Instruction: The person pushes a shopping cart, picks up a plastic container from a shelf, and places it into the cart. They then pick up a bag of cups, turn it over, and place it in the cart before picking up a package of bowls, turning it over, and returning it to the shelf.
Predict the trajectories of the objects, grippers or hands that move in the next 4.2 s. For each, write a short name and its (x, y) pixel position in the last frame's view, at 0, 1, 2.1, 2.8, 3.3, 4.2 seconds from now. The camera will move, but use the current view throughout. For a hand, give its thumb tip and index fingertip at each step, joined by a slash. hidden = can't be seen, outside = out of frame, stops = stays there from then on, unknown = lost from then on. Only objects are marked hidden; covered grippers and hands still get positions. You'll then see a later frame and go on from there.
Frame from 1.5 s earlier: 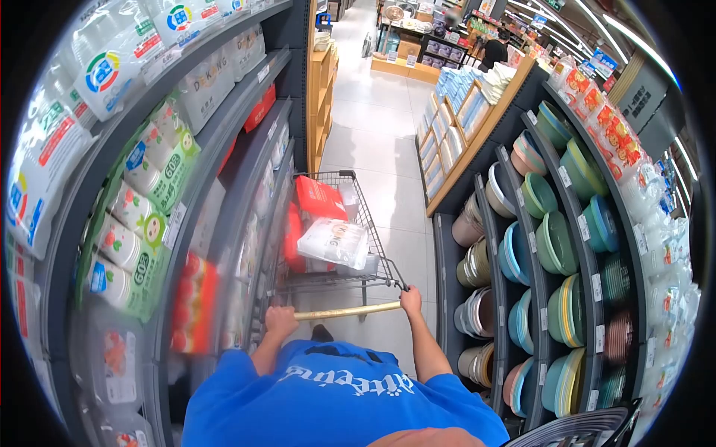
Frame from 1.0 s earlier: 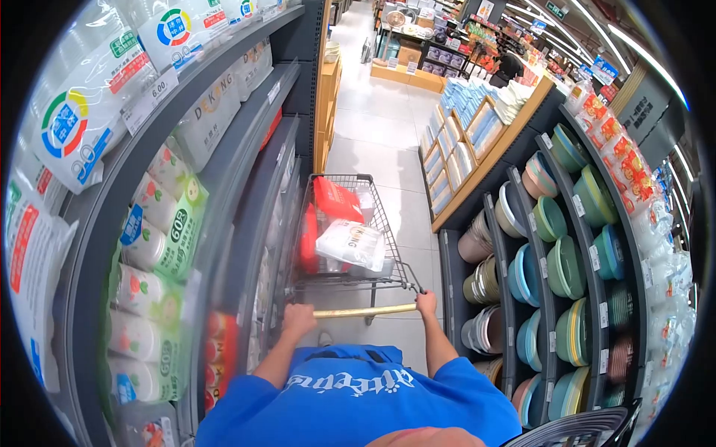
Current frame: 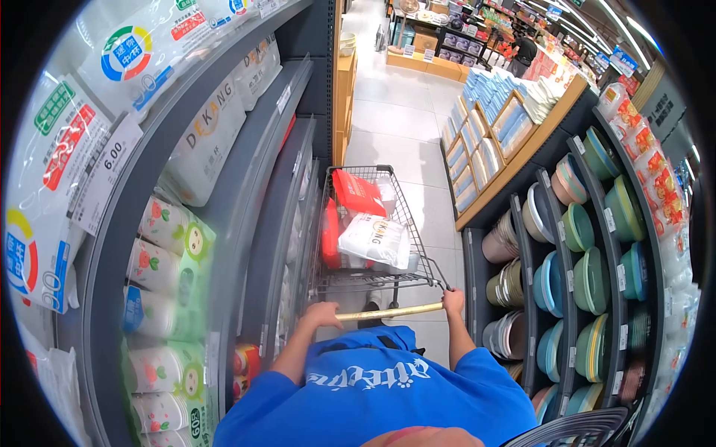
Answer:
wire shopping cart: (375, 240) (376, 226) (356, 216) stops
white DEKANG bag of cups: (375, 240) (375, 240) (379, 207) (404, 234) (366, 179) (260, 79)
left hand: (341, 329)/(336, 309) (344, 311)/(344, 301) (334, 248)/(319, 225) (356, 231)/(354, 197) (334, 182)/(322, 168) (269, 108)/(230, 94)
right hand: (446, 292)/(446, 294) (431, 251)/(436, 254) (398, 213)/(398, 213) (456, 186)/(454, 191) (460, 209)/(449, 205) (455, 207)/(449, 202)

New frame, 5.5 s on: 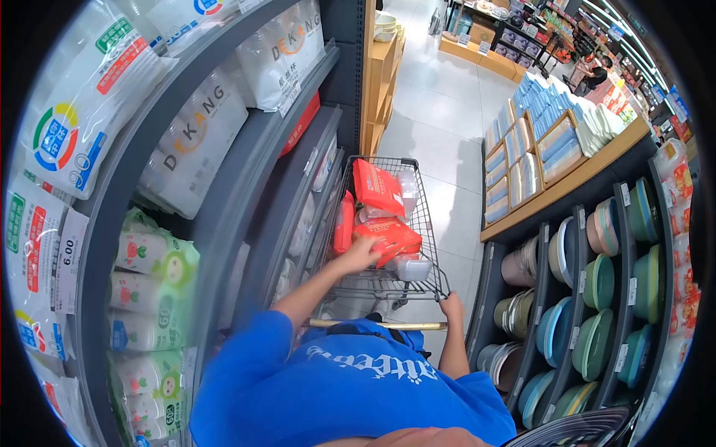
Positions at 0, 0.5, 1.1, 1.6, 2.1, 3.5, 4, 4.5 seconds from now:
wire shopping cart: (383, 244) (389, 243) (385, 258) (375, 291) (367, 327) (365, 423) (353, 429) (347, 426)
left hand: (378, 258)/(379, 247) (349, 299)/(350, 289) (352, 311)/(348, 302) (330, 340)/(320, 316) (321, 370)/(316, 357) (330, 446)/(323, 446) outside outside
right hand: (442, 302)/(450, 297) (443, 298)/(447, 286) (434, 316)/(436, 304) (401, 345)/(411, 335) (391, 376)/(399, 370) outside outside outside

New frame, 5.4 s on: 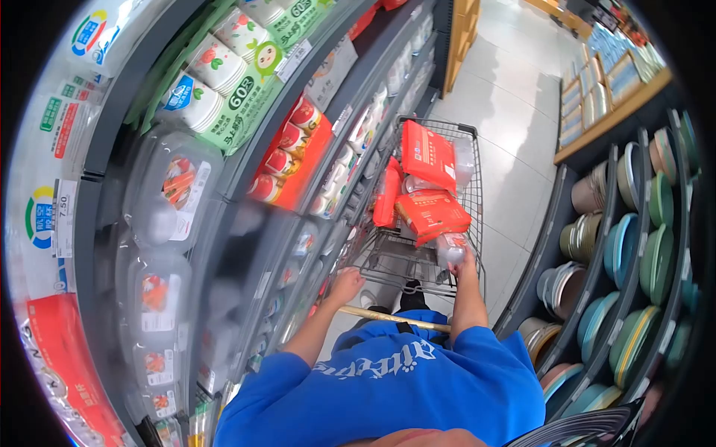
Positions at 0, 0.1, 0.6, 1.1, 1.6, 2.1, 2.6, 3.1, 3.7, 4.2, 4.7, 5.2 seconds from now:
wire shopping cart: (423, 223) (422, 219) (412, 226) (285, 366) (285, 366) (285, 366) (285, 366) (285, 366) (389, 232) (429, 218) (455, 192) (475, 166)
clear plastic food container pack: (452, 250) (452, 248) (458, 231) (241, 309) (154, 364) (147, 363) (151, 361) stops
left hand: (364, 280)/(358, 282) (367, 279)/(359, 279) (362, 283)/(355, 265) (243, 360)/(175, 352) (169, 410)/(161, 413) (154, 399)/(145, 408) (141, 387)/(137, 398) (166, 394)/(159, 403) (330, 299)/(316, 268) (358, 283)/(352, 271) (379, 252)/(373, 247) (394, 217)/(389, 218)
right hand: (465, 241)/(457, 247) (465, 238)/(457, 245) (471, 243)/(477, 238) (207, 327)/(223, 244) (166, 394)/(125, 339) (153, 370)/(124, 355) (141, 358)/(123, 340) (195, 333)/(173, 325) (463, 300)/(483, 294) (493, 300)/(500, 302) (512, 266)/(524, 264) (522, 235)/(534, 234)

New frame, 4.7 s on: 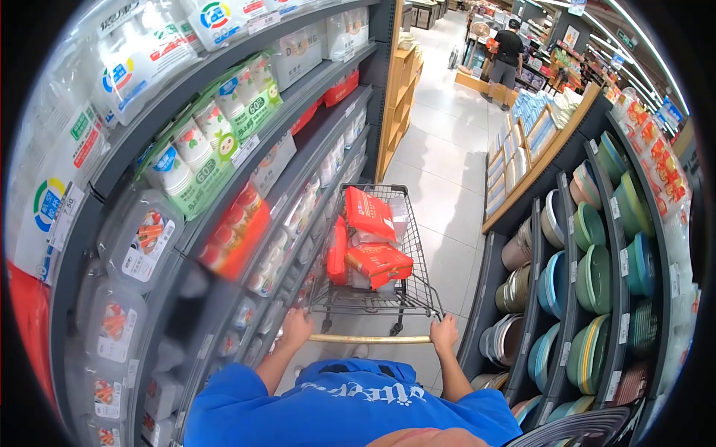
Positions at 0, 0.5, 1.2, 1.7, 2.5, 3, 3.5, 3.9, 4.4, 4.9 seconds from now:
wire shopping cart: (371, 263) (387, 240) (393, 203) (392, 171) (390, 160) (397, 164) (393, 169) (388, 160) (386, 151) (350, 131)
red pack of paper cups: (378, 263) (378, 263) (378, 263) (378, 263) (378, 263) (378, 263) (397, 200) (397, 200) (401, 140) (391, 127)
left hand: (310, 320)/(304, 317) (321, 289)/(317, 291) (324, 242)/(324, 245) (331, 205)/(331, 209) (334, 191)/(333, 196) (337, 191)/(335, 195) (336, 196)/(334, 198) (335, 193)/(333, 199) (343, 180)/(334, 170) (376, 129)/(368, 117)
right hand: (435, 322)/(447, 318) (442, 295)/(454, 292) (447, 261)/(453, 264) (447, 229)/(451, 232) (443, 215)/(450, 222) (440, 208)/(447, 212) (405, 203)/(407, 198) (405, 212)/(406, 204) (405, 129)/(410, 137) (426, 103)/(426, 100)

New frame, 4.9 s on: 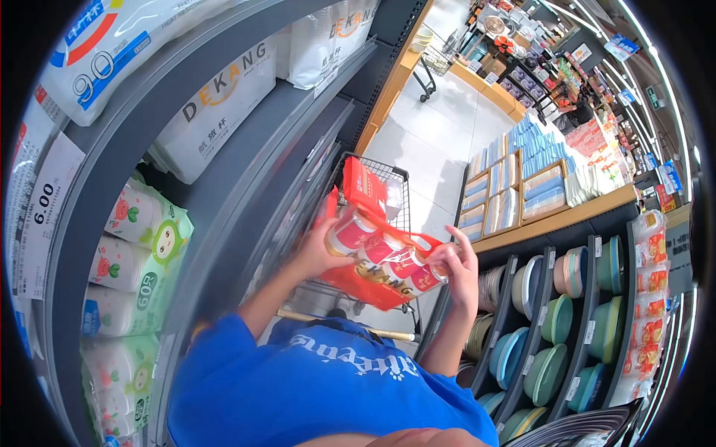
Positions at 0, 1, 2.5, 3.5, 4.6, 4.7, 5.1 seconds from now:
wire shopping cart: (364, 240) (364, 240) (364, 240) (364, 240) (389, 215) (389, 212) (383, 210)
red pack of paper cups: (378, 259) (299, 265) (242, 279) (221, 288) stops
left hand: (354, 261)/(344, 222) (237, 298)/(222, 280) (223, 314)/(223, 310) (280, 312)/(274, 300) (299, 295)/(298, 295) stops
right hand: (447, 248)/(447, 227) (321, 245)/(319, 229) (244, 255)/(239, 245) (249, 258)/(246, 233) (378, 253)/(382, 257) (377, 244)/(378, 249) (383, 222)/(380, 223)

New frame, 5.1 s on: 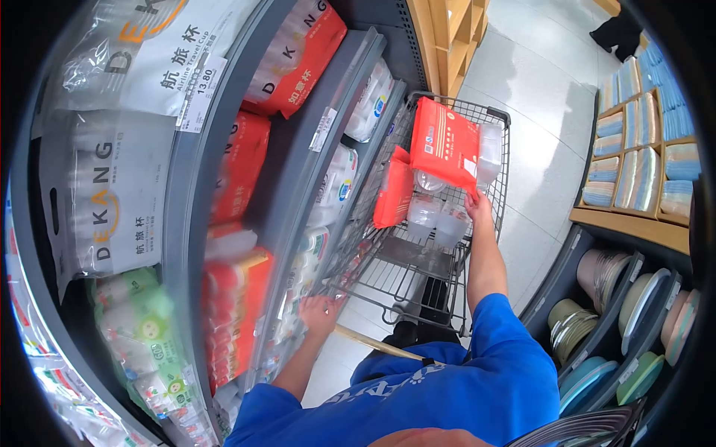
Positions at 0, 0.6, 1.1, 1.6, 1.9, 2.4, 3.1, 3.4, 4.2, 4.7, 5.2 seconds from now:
wire shopping cart: (425, 223) (427, 255) (328, 386) stops
red DEKANG bag of clear cups: (445, 145) (424, 171) (396, 331) (327, 325) (336, 339) (336, 352) (277, 358) (276, 352) (375, 351) (319, 281) (286, 122)
left hand: (329, 304)/(329, 302) (331, 305)/(330, 302) (352, 329)/(323, 299) (288, 327)/(294, 295) (277, 338)/(287, 312) (297, 342)/(292, 297) (336, 375)/(379, 398) (340, 368)/(384, 399) (332, 314)/(348, 289) (284, 317)/(228, 304) (264, 197)/(235, 187)
right hand: (478, 188)/(474, 188) (438, 214)/(437, 218) (360, 327)/(359, 340) (406, 397)/(432, 397) (407, 376)/(427, 350) (383, 428)/(411, 384) outside/(358, 416) outside/(383, 430) (403, 423)/(443, 387) (403, 375)/(435, 347) (435, 375)/(463, 348)

